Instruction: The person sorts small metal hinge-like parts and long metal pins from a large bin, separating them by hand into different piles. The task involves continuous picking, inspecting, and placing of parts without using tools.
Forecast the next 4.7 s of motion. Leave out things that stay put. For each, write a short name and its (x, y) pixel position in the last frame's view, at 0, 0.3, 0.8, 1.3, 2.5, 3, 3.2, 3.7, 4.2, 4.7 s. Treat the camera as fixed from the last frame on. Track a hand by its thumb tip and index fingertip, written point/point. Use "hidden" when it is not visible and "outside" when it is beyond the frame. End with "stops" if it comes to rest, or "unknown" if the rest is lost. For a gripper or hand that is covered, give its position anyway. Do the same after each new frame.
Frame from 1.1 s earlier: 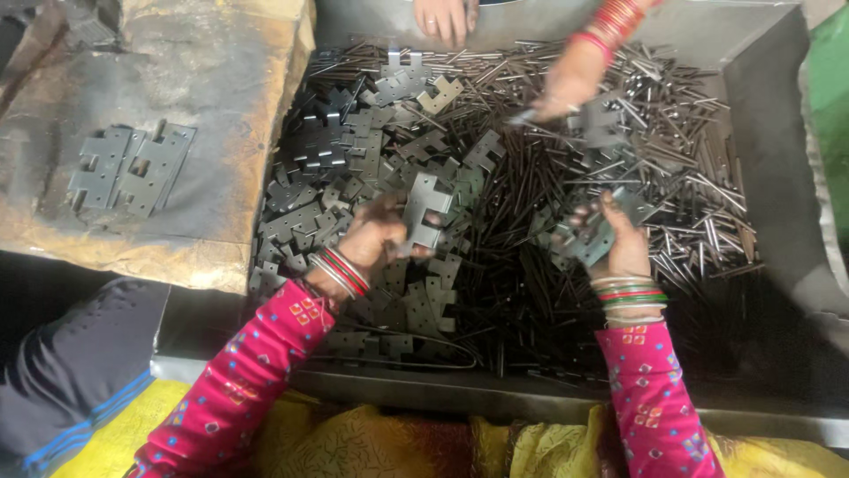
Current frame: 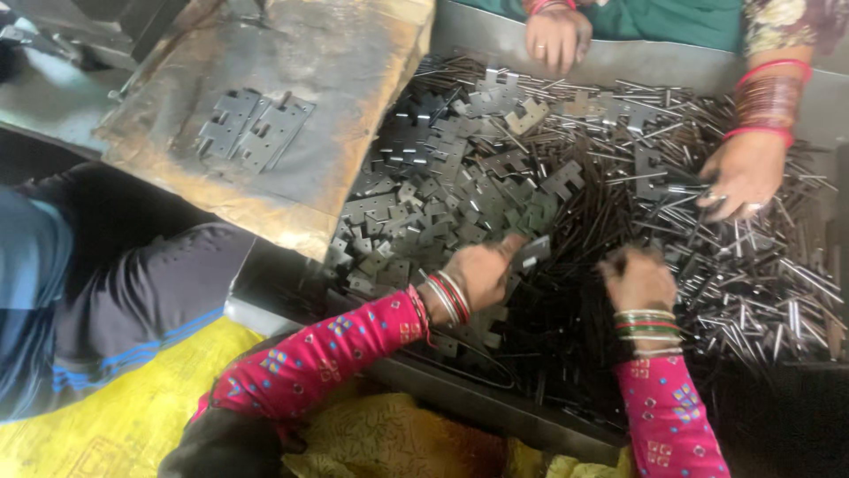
shiny metal hinge leaf: (531, 254) (410, 97) (196, 127) (220, 122) stops
metal hinge leaf: (535, 252) (414, 95) (327, 109) (247, 123) stops
metal hinge leaf: hidden (638, 254) (617, 233) (688, 269) (551, 265) (415, 138) (352, 79) (332, 95) stops
metal hinge leaf: hidden hidden hidden hidden hidden hidden hidden (756, 245) (621, 268) (645, 288)
metal hinge leaf: hidden hidden hidden hidden hidden hidden hidden hidden (478, 182) (518, 217)
left hand: (497, 271)/(518, 236) (374, 157)/(379, 123) (292, 75)/(268, 63) (521, 303)/(515, 281) (531, 281)/(531, 245) (400, 120)/(407, 106) (325, 86)/(322, 46) (492, 217)/(506, 197) (482, 210)/(485, 195) (510, 219)/(510, 211)
right hand: (604, 265)/(621, 260) (671, 235)/(681, 239) (665, 232)/(670, 219) (680, 258)/(659, 250) (564, 269)/(564, 260) (607, 272)/(628, 260) (647, 249)/(657, 240) (745, 266)/(736, 241) (602, 283)/(617, 278) (652, 255)/(644, 249)

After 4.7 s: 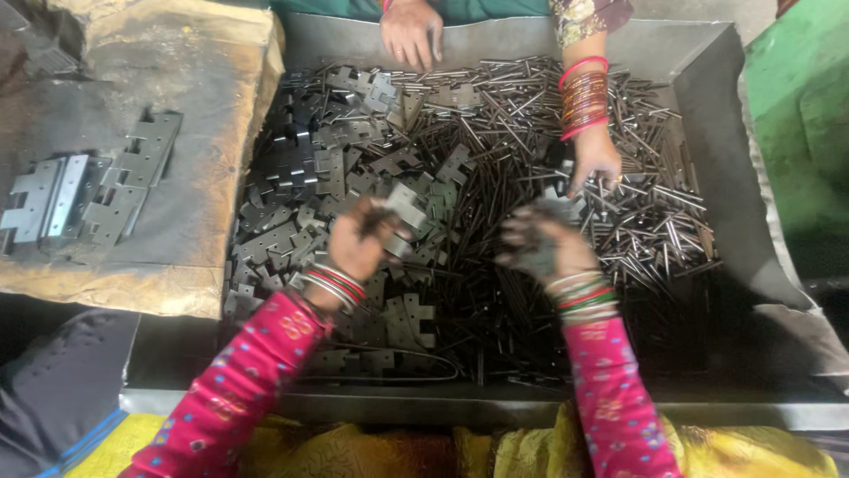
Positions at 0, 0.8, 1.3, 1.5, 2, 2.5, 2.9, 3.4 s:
metal hinge leaf: (536, 252) (446, 249) hidden hidden hidden hidden hidden (133, 199)
metal hinge leaf: (402, 218) (442, 252) hidden hidden hidden hidden hidden (124, 198)
metal hinge leaf: hidden hidden hidden hidden (529, 202) (493, 241) (503, 227) (513, 250)
metal hinge leaf: hidden hidden hidden hidden hidden (428, 294) (423, 274) (430, 253)
left hand: (398, 221)/(397, 212) (423, 273)/(430, 239) (170, 125)/(163, 104) (114, 122)/(90, 101) (405, 312)/(408, 296) (431, 300)/(426, 283) (408, 270)/(400, 247) (418, 262)/(415, 244)
right hand: (536, 219)/(530, 215) (536, 253)/(554, 222) (532, 247)/(557, 230) (530, 243)/(557, 227) (545, 205)/(552, 197) (484, 257)/(497, 238) (494, 236)/(497, 227) (502, 243)/(483, 232)

